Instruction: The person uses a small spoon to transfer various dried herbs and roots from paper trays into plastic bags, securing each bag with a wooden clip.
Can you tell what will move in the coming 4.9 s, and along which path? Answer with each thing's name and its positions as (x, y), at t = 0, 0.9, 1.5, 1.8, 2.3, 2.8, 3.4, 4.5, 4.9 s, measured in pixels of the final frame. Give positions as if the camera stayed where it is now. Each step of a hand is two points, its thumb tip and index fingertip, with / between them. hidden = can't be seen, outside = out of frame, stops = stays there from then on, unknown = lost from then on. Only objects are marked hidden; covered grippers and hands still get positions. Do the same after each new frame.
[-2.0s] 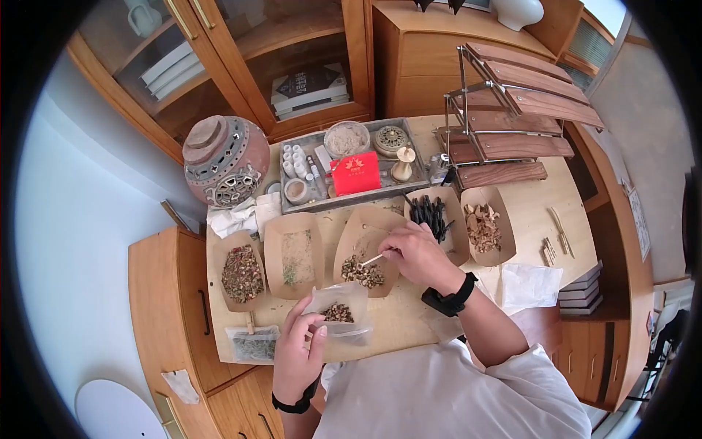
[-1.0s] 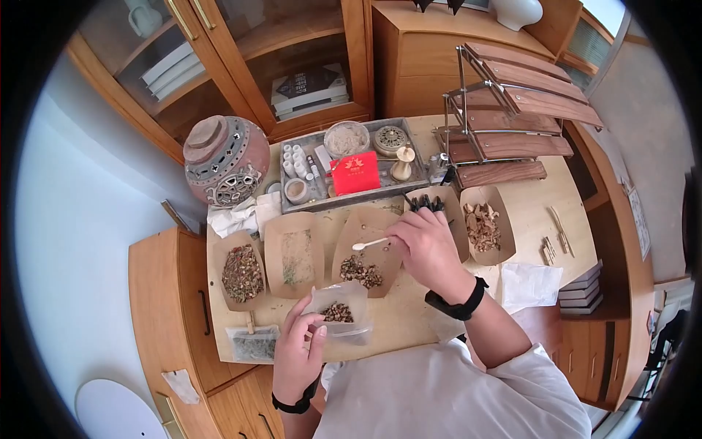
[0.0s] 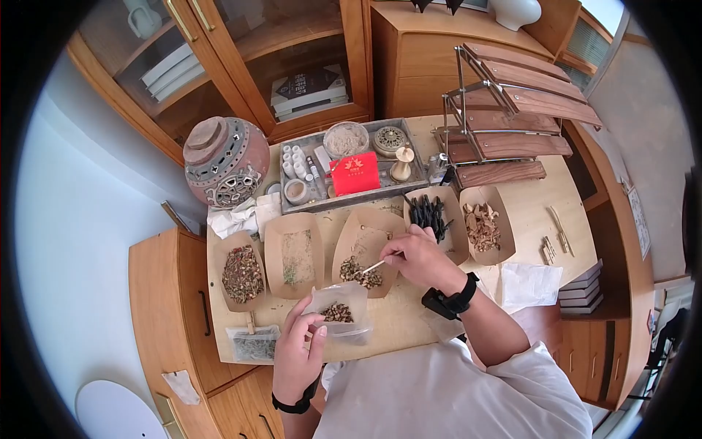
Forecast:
small gold spoon: (374, 267) (380, 251) (392, 211) (394, 225) (370, 220) (369, 232) (369, 233) (411, 249) (398, 258)
clear plastic bag with chopped roots: (339, 314) (339, 315) (336, 322) (340, 326) (338, 340) (339, 344) (344, 353) (343, 340) (344, 321)
left hand: (322, 329)/(319, 319) (321, 331)/(318, 321) (320, 338)/(316, 333) (322, 342)/(319, 335) (318, 354)/(315, 349) (318, 352)/(315, 348) (321, 359)/(318, 353) (320, 341)/(316, 337) (320, 325)/(318, 324)
right hand: (390, 261)/(385, 260) (404, 255)/(397, 250) (412, 218)/(407, 212) (417, 228)/(412, 226) (390, 224)/(387, 222) (391, 227)/(385, 225) (395, 232)/(383, 229) (428, 251)/(423, 249) (422, 265)/(417, 263)

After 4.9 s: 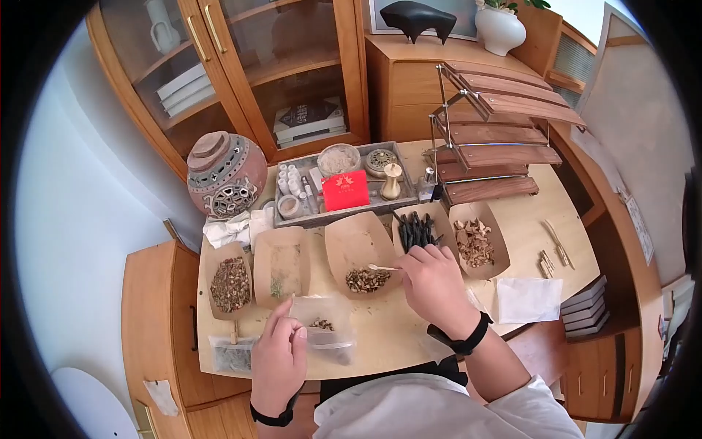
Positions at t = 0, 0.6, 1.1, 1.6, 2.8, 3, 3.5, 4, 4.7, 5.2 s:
small gold spoon: (384, 268) (396, 267) (388, 276) (380, 280) (388, 258) (381, 268) (371, 278) (370, 280) (376, 258) (366, 277)
left hand: (299, 331)/(297, 330) (304, 318)/(301, 316) (309, 316)/(307, 316) stops
right hand: (409, 275)/(403, 272) (419, 271)/(414, 269) (406, 276)/(402, 275) (398, 279)/(394, 279) (410, 259)/(405, 257) (401, 268)/(398, 267) (393, 277)/(388, 277) (389, 277)/(385, 275) (399, 259)/(393, 257) (387, 274)/(381, 275)

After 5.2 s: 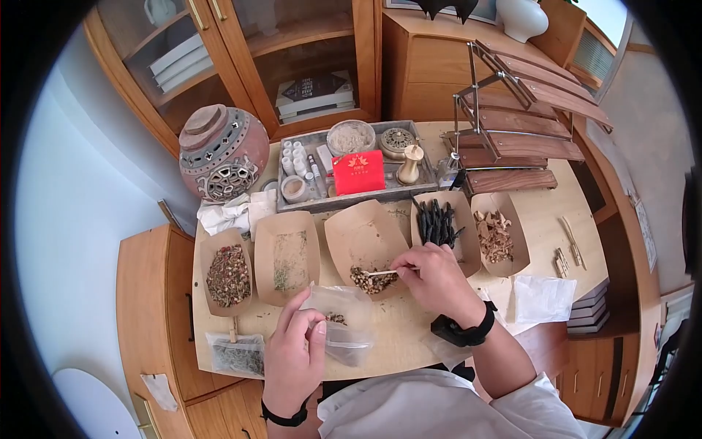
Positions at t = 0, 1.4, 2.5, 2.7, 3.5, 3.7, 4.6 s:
small gold spoon: (382, 272) (408, 268) (391, 280) (390, 276) (410, 267) (402, 275) (390, 281)
right hand: (406, 270)/(399, 271) (431, 272)/(426, 270) (411, 280)/(404, 277) (410, 280)/(404, 275) (432, 274)/(431, 271) (424, 277)/(422, 276) (413, 282)/(407, 281)

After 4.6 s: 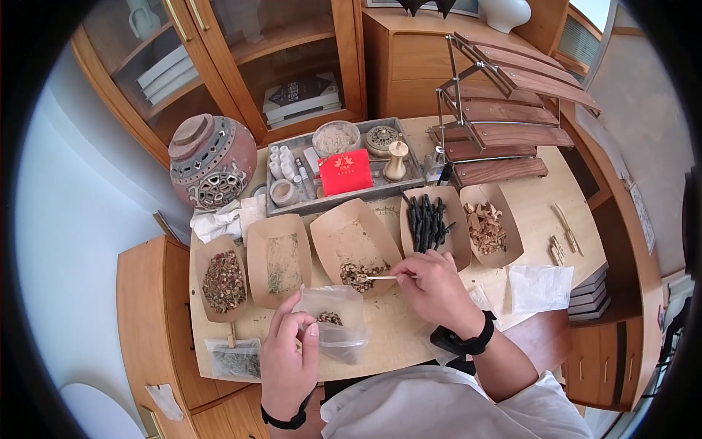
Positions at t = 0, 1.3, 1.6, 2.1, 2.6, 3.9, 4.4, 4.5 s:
small gold spoon: (381, 278) (377, 273) (376, 278) (372, 278) (358, 287) (378, 265) (386, 270) (382, 271)
left hand: (312, 327)/(308, 325) (311, 327)/(307, 324) (310, 326)/(306, 324) (309, 328)/(306, 326) (309, 328)/(304, 327) (301, 335)/(296, 335) (304, 331)/(298, 329) (304, 331)/(299, 329)
right hand: (404, 278)/(398, 277) (399, 275)/(395, 272) (397, 279)/(393, 278) (397, 278)/(391, 278) (398, 282)/(387, 278) (409, 265)/(402, 262) (410, 268)/(404, 266) (405, 269)/(401, 268)

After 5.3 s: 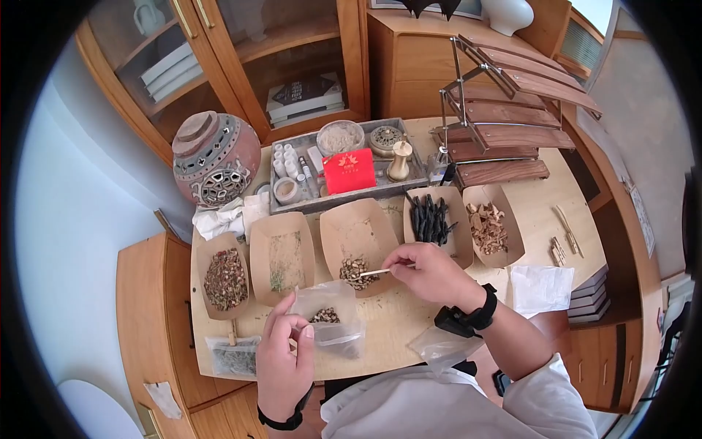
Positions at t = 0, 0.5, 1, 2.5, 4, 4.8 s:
small gold spoon: (375, 272) (346, 294) (374, 256) (370, 247) (349, 292) (375, 217)
left hand: (307, 329)/(303, 327) (308, 328)/(304, 326) (307, 328)/(302, 326) (308, 330)/(302, 327) (306, 333)/(300, 331) (296, 344)/(291, 344)
right hand: (394, 269)/(388, 268) (384, 285)/(374, 281) (401, 257)/(395, 253) (393, 255)/(384, 251) (390, 293)/(377, 285) (395, 232)/(392, 223)

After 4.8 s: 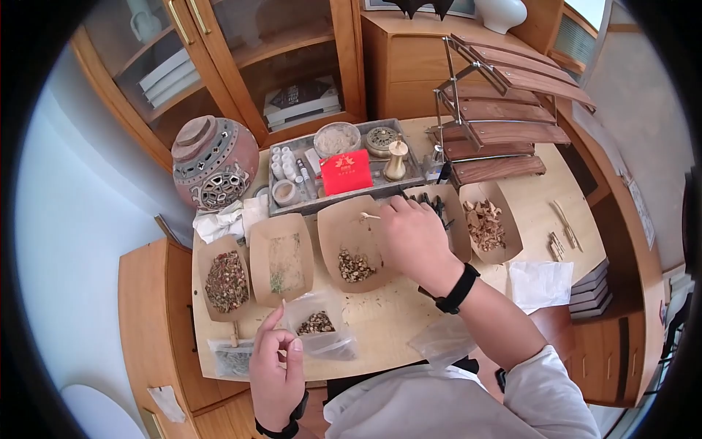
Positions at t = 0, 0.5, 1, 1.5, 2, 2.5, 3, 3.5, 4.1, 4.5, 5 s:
small gold spoon: (372, 216) (353, 255) (369, 249) (390, 243) (372, 235) (369, 229) (360, 252) (357, 254) (322, 277) (362, 226) (357, 253)
left hand: (296, 343)/(291, 343) (297, 339)/(291, 339) (298, 336)/(293, 338) (301, 329)/(296, 329) stops
right hand: (393, 231)/(390, 222) (380, 255)/(372, 250) (396, 250)/(394, 248) (415, 239)/(408, 234) (389, 221)/(392, 222) (388, 214)/(391, 216) (375, 236)/(378, 237) (374, 243)/(372, 240) (360, 264)/(354, 257) (387, 213)/(387, 213) (376, 237)/(371, 240)

